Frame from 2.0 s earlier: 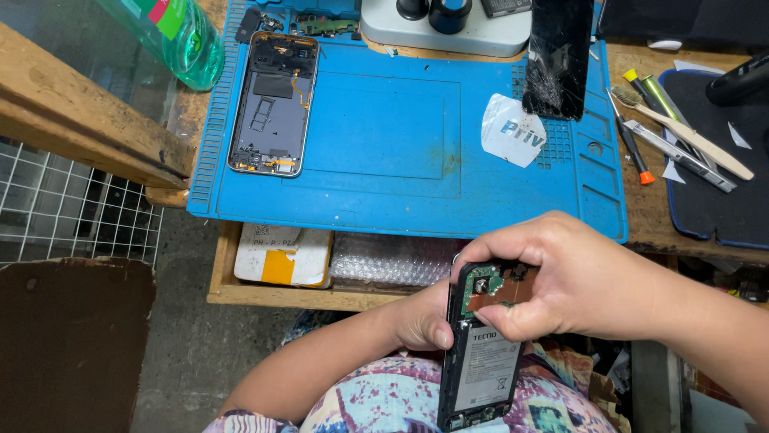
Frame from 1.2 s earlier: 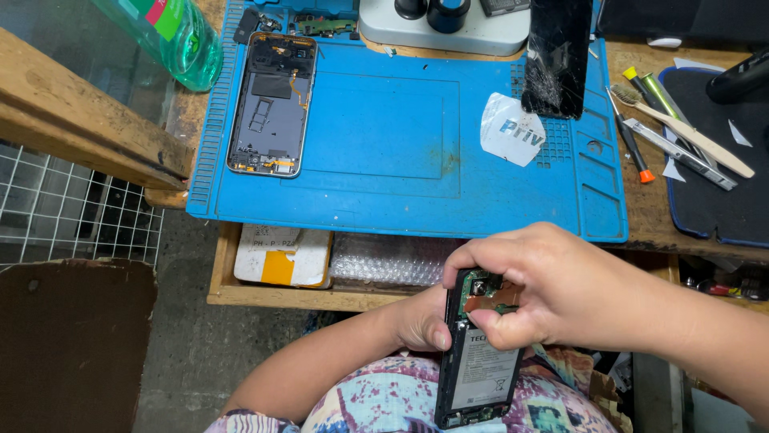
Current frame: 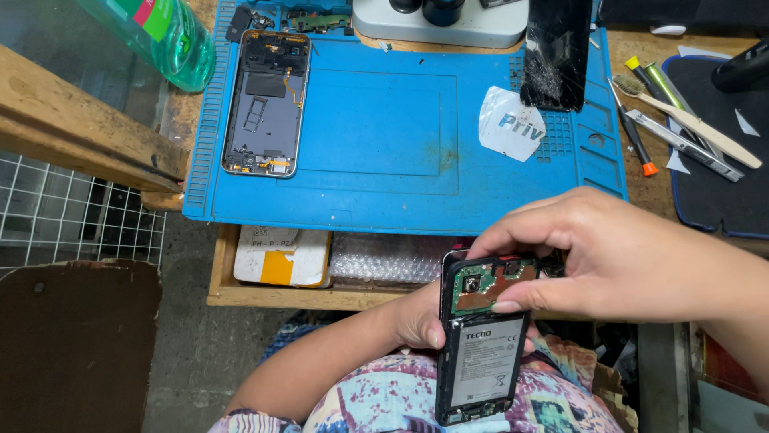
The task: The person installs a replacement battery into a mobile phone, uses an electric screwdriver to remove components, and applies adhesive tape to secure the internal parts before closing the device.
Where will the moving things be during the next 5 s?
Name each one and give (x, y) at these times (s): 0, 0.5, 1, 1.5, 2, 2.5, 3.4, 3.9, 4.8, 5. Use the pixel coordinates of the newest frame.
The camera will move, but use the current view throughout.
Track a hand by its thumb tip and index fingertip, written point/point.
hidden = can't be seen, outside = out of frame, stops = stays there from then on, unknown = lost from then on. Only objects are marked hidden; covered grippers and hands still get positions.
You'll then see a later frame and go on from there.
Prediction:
opened black Tecno phone with exposed battery: (483, 340) (486, 339) (483, 338) (481, 336) (487, 274) (483, 242) (505, 275) (510, 242) (493, 200) (492, 198)
left hand: (436, 339)/(527, 290) (438, 335)/(520, 294) (429, 337)/(524, 288) (416, 315)/(536, 292) (488, 321)/(525, 280) (484, 291)/(499, 246) (430, 276)/(434, 264) (436, 235)/(441, 220) (454, 207)/(442, 193) (454, 207)/(441, 191)
right hand: (500, 311)/(470, 263) (482, 303)/(468, 269) (531, 289)/(503, 259) (526, 271)/(494, 246) (536, 205)/(514, 160) (513, 259)/(504, 231) (501, 241)/(469, 225) (503, 219)/(472, 208) (505, 205)/(493, 197) (495, 200)/(490, 193)

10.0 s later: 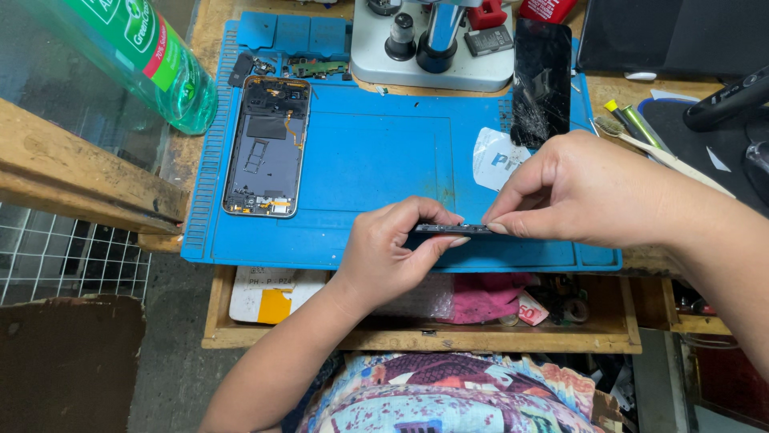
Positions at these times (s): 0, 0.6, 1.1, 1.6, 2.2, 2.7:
opened black Tecno phone with exposed battery: (491, 230) (492, 230) (493, 230) (494, 229) (494, 231) (490, 250)
left hand: (458, 239)/(445, 223) (458, 238)/(446, 224) (458, 239)/(445, 223) (457, 240)/(446, 222) (458, 240)/(445, 223) (449, 260)/(445, 241)
right hand: (493, 236)/(486, 224) (493, 235)/(487, 223) (492, 235)/(487, 224) (492, 235)/(487, 224) (491, 235)/(487, 225) (525, 283)/(510, 221)

